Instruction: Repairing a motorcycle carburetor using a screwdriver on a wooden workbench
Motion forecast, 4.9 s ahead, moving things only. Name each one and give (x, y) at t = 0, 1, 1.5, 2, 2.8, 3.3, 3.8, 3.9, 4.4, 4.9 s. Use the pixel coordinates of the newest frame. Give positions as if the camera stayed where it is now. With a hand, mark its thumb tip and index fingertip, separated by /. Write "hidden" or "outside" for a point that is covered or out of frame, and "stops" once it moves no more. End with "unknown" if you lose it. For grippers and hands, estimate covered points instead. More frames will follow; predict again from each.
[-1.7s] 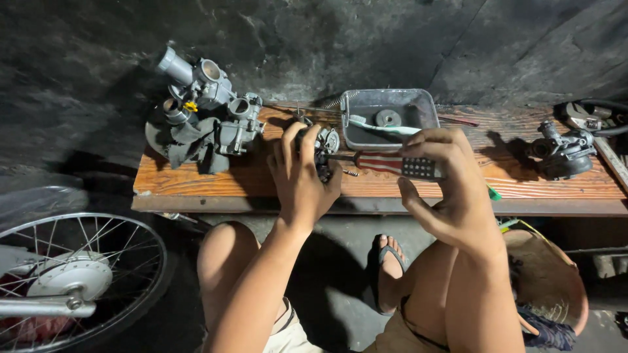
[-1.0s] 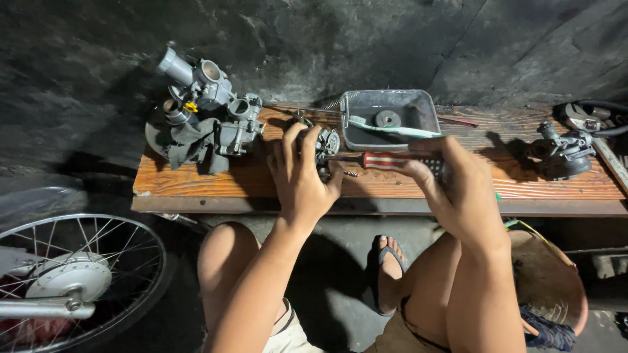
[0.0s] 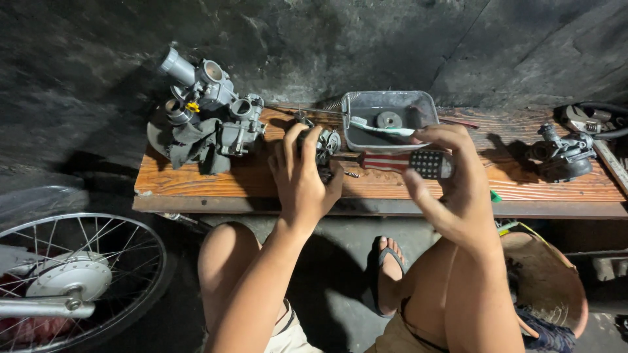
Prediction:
flag-patterned screwdriver: (394, 163) (398, 156) (392, 165) (394, 161) (396, 159) (398, 159) (398, 162) (400, 161) (413, 161) (413, 160)
left hand: (332, 163)/(320, 129) (333, 166)/(322, 127) (333, 167)/(322, 128) (333, 167)/(321, 128) (335, 167)/(321, 129) (334, 167)/(321, 129) (332, 167)/(321, 129) (334, 168)/(325, 131) (339, 169)/(335, 133) (340, 168)/(336, 134)
right hand: (408, 171)/(419, 137) (428, 157)/(431, 128) (406, 179)/(411, 156) (410, 167)/(417, 142) (403, 175)/(419, 140) (412, 168)/(426, 133) (404, 173)/(426, 130) (415, 161)/(429, 126) (429, 165)/(440, 134) (417, 171)/(442, 134)

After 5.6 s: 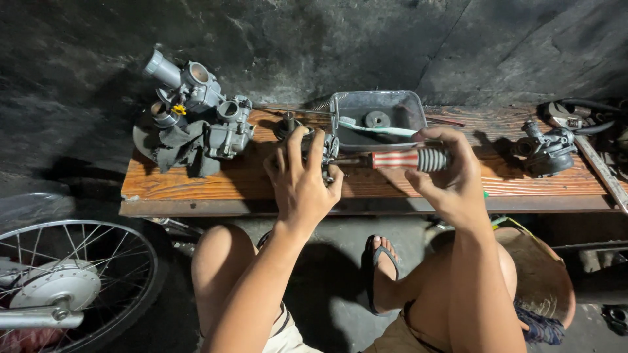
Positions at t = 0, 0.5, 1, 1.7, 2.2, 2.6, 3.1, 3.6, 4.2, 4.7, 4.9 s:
flag-patterned screwdriver: (400, 159) (412, 156) (379, 164) hidden hidden (375, 161) (375, 161) (375, 163) (379, 162) (396, 164) (389, 167)
left hand: (328, 169)/(323, 134) (329, 165)/(322, 134) (328, 165)/(321, 133) (329, 191)/(326, 135) (317, 180)/(328, 133) (329, 165)/(322, 134) (320, 163)/(310, 131) (321, 172)/(305, 137) (314, 165)/(294, 145) (309, 162)/(300, 142) (308, 159)/(300, 142)
right hand: (408, 168)/(428, 130) (423, 159)/(430, 145) (381, 174)/(385, 161) (332, 170)/(333, 163) (334, 169)/(334, 164) (337, 166)/(338, 162) (370, 180)/(368, 175) (388, 170)/(400, 152) (386, 176)/(395, 153) (406, 167)/(420, 155) (399, 169)/(413, 156)

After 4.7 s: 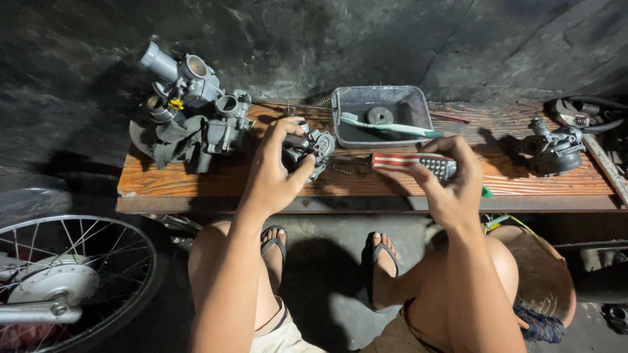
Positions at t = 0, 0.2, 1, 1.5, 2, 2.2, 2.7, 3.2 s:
flag-patterned screwdriver: (400, 162) (393, 165) (389, 166) (384, 172) (384, 173) (386, 169) stops
right hand: (410, 166)/(425, 153) (403, 167)/(418, 154) (401, 168)/(415, 156) (395, 165)/(407, 167) (390, 187)/(397, 167) (404, 169)/(411, 152) (405, 163)/(406, 149) (410, 169)/(408, 152)

